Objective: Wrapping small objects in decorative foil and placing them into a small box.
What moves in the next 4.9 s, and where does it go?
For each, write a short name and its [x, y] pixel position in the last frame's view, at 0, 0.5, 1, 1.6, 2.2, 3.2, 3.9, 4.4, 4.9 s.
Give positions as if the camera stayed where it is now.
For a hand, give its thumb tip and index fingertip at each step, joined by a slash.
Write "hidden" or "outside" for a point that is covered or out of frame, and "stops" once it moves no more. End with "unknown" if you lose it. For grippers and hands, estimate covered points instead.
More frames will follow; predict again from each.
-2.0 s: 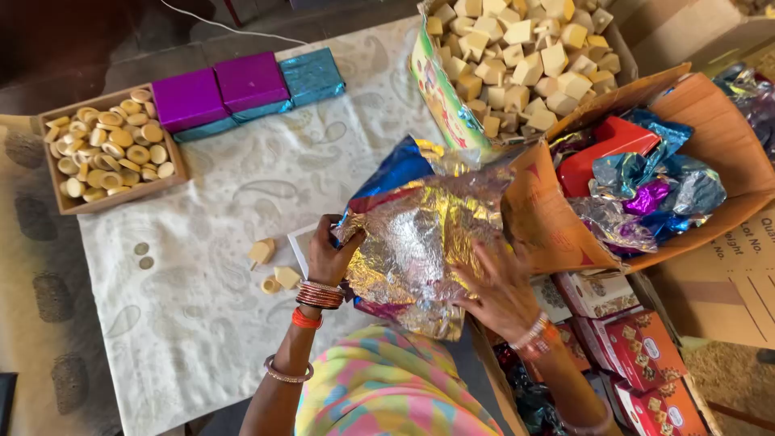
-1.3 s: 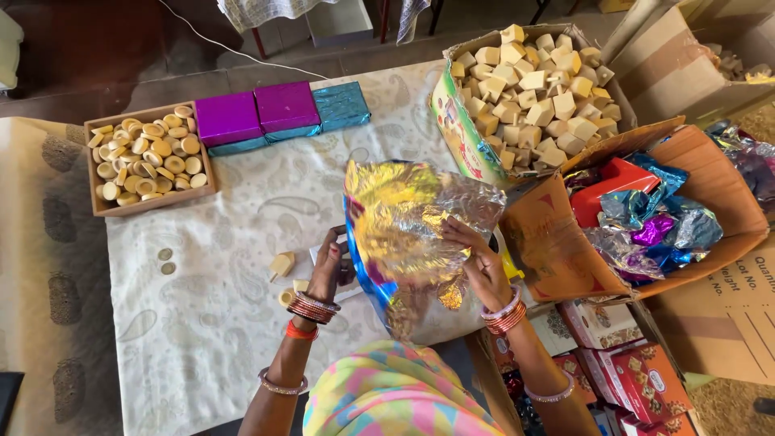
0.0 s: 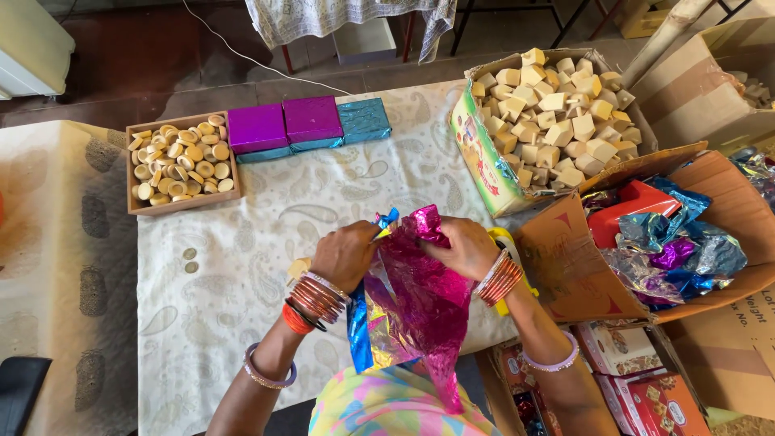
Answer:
blue and silver foil sheet: [369, 309] [344, 271] [352, 275] [354, 240] [332, 301] [308, 281] [289, 305] [326, 288] [324, 308]
magenta foil sheet: [421, 297] [446, 260] [432, 272] [410, 286] [419, 307] [406, 242] [406, 255] [436, 269] [435, 272]
left hand: [377, 244]/[377, 236] [297, 222]/[300, 212] [366, 251]/[334, 229] [363, 255]/[322, 217] [365, 237]/[364, 235] [269, 237]/[266, 217] [242, 254]/[226, 218] [320, 242]/[326, 211] [320, 243]/[328, 209]
right hand: [424, 245]/[430, 236] [480, 215]/[480, 218] [456, 231]/[521, 173] [404, 222]/[409, 208] [391, 241]/[394, 228] [466, 233]/[483, 210] [356, 226]/[362, 217] [367, 244]/[374, 236] [377, 238]/[387, 231]

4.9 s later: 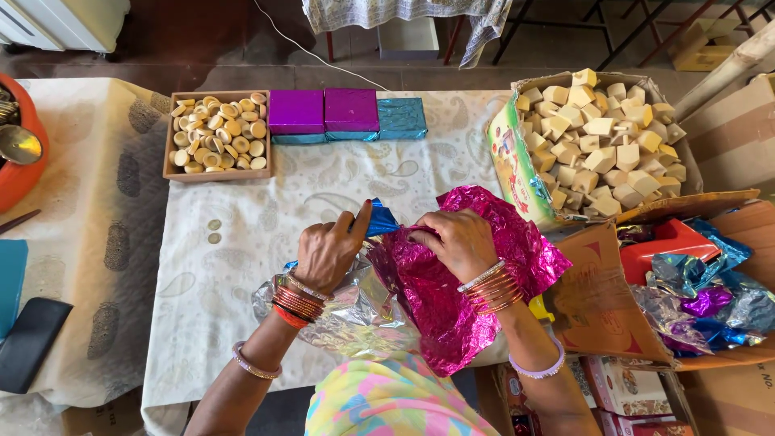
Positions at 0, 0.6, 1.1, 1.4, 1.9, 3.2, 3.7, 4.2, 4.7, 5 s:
blue and silver foil sheet: [349, 297] [355, 257] [366, 266] [366, 287] [357, 301] [396, 262] [392, 317] [359, 297] [275, 320] [276, 324]
magenta foil sheet: [466, 276] [469, 270] [501, 230] [507, 231] [547, 242] outside outside [526, 421] stops
left hand: [352, 232]/[365, 199] [327, 216]/[340, 189] [259, 208]/[262, 201] [250, 221]/[255, 229] [231, 229]/[235, 228] [331, 222]/[330, 229] [316, 236]/[310, 240] [277, 253]/[275, 257] [193, 291]/[197, 297] [198, 298]/[203, 306]
right hand: [411, 235]/[421, 229] [432, 230]/[444, 227] [550, 203]/[551, 198] [571, 208]/[573, 208] [626, 225]/[630, 229] outside outside outside outside [441, 337]/[451, 316]

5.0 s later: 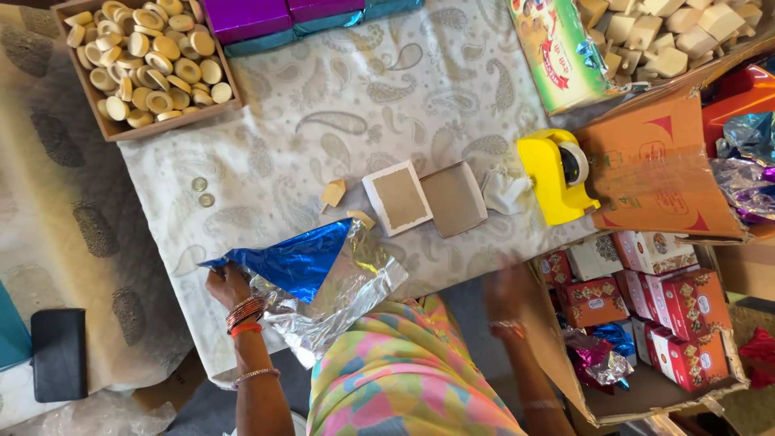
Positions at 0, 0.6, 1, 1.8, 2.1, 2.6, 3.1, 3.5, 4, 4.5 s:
blue and silver foil sheet: [317, 281] [325, 281] [388, 294] [392, 228] [383, 206] [418, 226] [431, 226] stops
small white box: [397, 197] [432, 182] [432, 185] [433, 185] [436, 177] [531, 167] [417, 214] [431, 202] [424, 216] [426, 212]
grey cardboard box lid: [454, 199] [487, 217] [500, 228] stops
wooden spinning top: [360, 219] [360, 219] [360, 219] [360, 219] [360, 219] [360, 219] [360, 219] [356, 242] [339, 238] [320, 234]
round wooden disc: [336, 235] [336, 235] [336, 235] [336, 235] [336, 235] [336, 235] [326, 238] [317, 240] [306, 242] [307, 244]
left hand: [227, 260]/[234, 266] [263, 285]/[268, 277] [311, 255]/[315, 253] [309, 211]/[318, 219] [301, 196]/[302, 203] [351, 184]/[348, 186] [333, 197]/[319, 182] [361, 242]/[347, 222] [327, 250]/[338, 231] [388, 252]/[368, 234]
right hand: [488, 271]/[498, 249] [447, 220]/[452, 195] [427, 226]/[423, 203] [410, 205]/[405, 186] [428, 195]/[426, 175] [567, 194]/[532, 172] [453, 225]/[444, 224] [449, 219]/[446, 213] [442, 242]/[458, 216] [471, 236]/[476, 208]

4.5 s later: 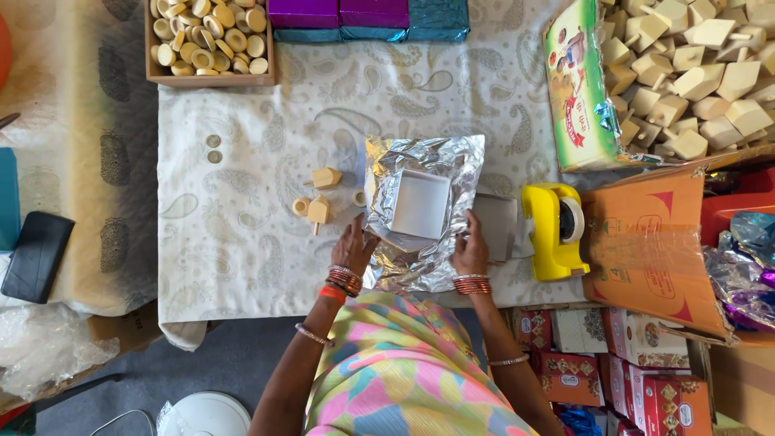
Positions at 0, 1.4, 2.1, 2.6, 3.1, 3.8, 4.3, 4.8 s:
blue and silver foil sheet: [419, 213] [396, 213] [399, 213] stops
small white box: [420, 205] [393, 211] [393, 211] [391, 211] [391, 212] [390, 213] stops
left hand: [375, 236]/[359, 214] [341, 205]/[339, 208] [345, 205]/[341, 206] [348, 204]/[345, 205] [345, 203]/[343, 207] [345, 206]/[343, 209] [339, 203]/[338, 204] [365, 231]/[332, 207]
right hand: [460, 237]/[470, 210] [402, 247]/[393, 240] [344, 237]/[358, 222] [351, 223]/[354, 217] [351, 226]/[352, 223] [350, 234]/[347, 229] [359, 259]/[349, 254] [385, 268]/[376, 255]

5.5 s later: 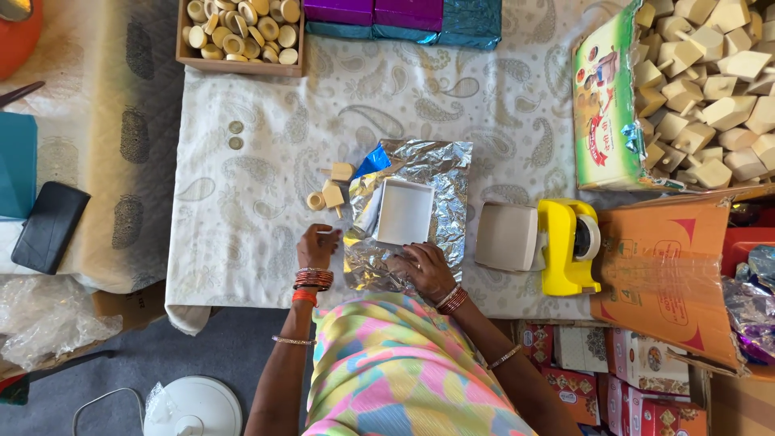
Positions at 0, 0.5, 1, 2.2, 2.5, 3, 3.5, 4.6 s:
wooden spinning top: [341, 171] [376, 173] [417, 176] [394, 195] [388, 197] [391, 190] stops
wooden spinning top: [333, 195] [333, 195] [333, 195] [333, 195] [333, 195] [338, 197] [362, 205] [392, 215]
left hand: [340, 235]/[332, 229] [342, 182]/[350, 156] [405, 182]/[405, 179] [366, 251]/[377, 243] [345, 225]/[349, 221] [330, 208]/[335, 178] [365, 222]/[356, 182] [324, 234]/[324, 219]
right hand: [405, 269]/[397, 259] [413, 257]/[401, 243] [425, 200]/[431, 173] [385, 200]/[405, 188] [388, 212]/[402, 193] [389, 205]/[402, 190] [382, 215]/[383, 197] [406, 225]/[394, 203]

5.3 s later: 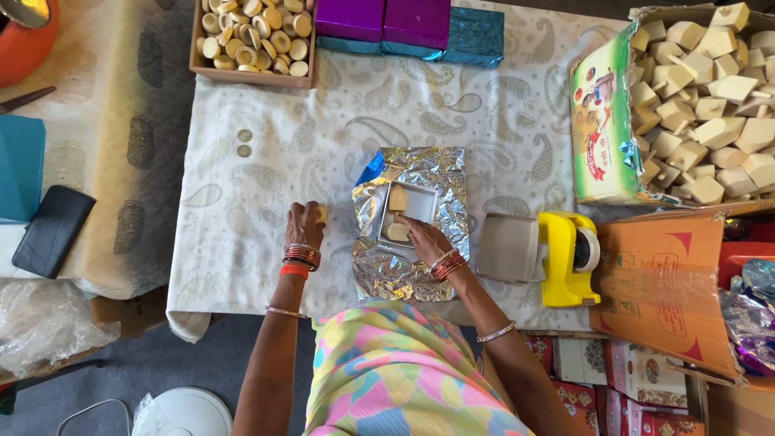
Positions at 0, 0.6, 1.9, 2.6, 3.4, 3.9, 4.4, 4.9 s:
blue and silver foil sheet: [411, 224] [411, 224] [412, 228] [419, 250] [427, 233] [427, 235] [442, 230] [443, 236]
small white box: [408, 217] [408, 217] [408, 217] [418, 226] [426, 234] [425, 235] [443, 219] [436, 237]
wooden spinning top: [398, 231] [414, 226] [414, 226] [414, 226] [414, 226] [414, 226] hidden hidden
round wooden disc: [320, 213] hidden [444, 186] [444, 186] [444, 186] [444, 186] [444, 186] hidden
left hand: [318, 224]/[317, 203] [407, 261]/[387, 254] [376, 187]/[357, 165] [381, 223]/[388, 222] [377, 191]/[377, 180] [376, 219]/[385, 198] [440, 249]/[442, 225] [437, 254]/[454, 236]
right hand: [409, 235]/[400, 216] [396, 276]/[397, 248] [449, 187]/[472, 173] [458, 238]/[457, 229] [444, 244]/[465, 229] [443, 243]/[458, 231] [469, 236]/[477, 220] [483, 258]/[489, 246]

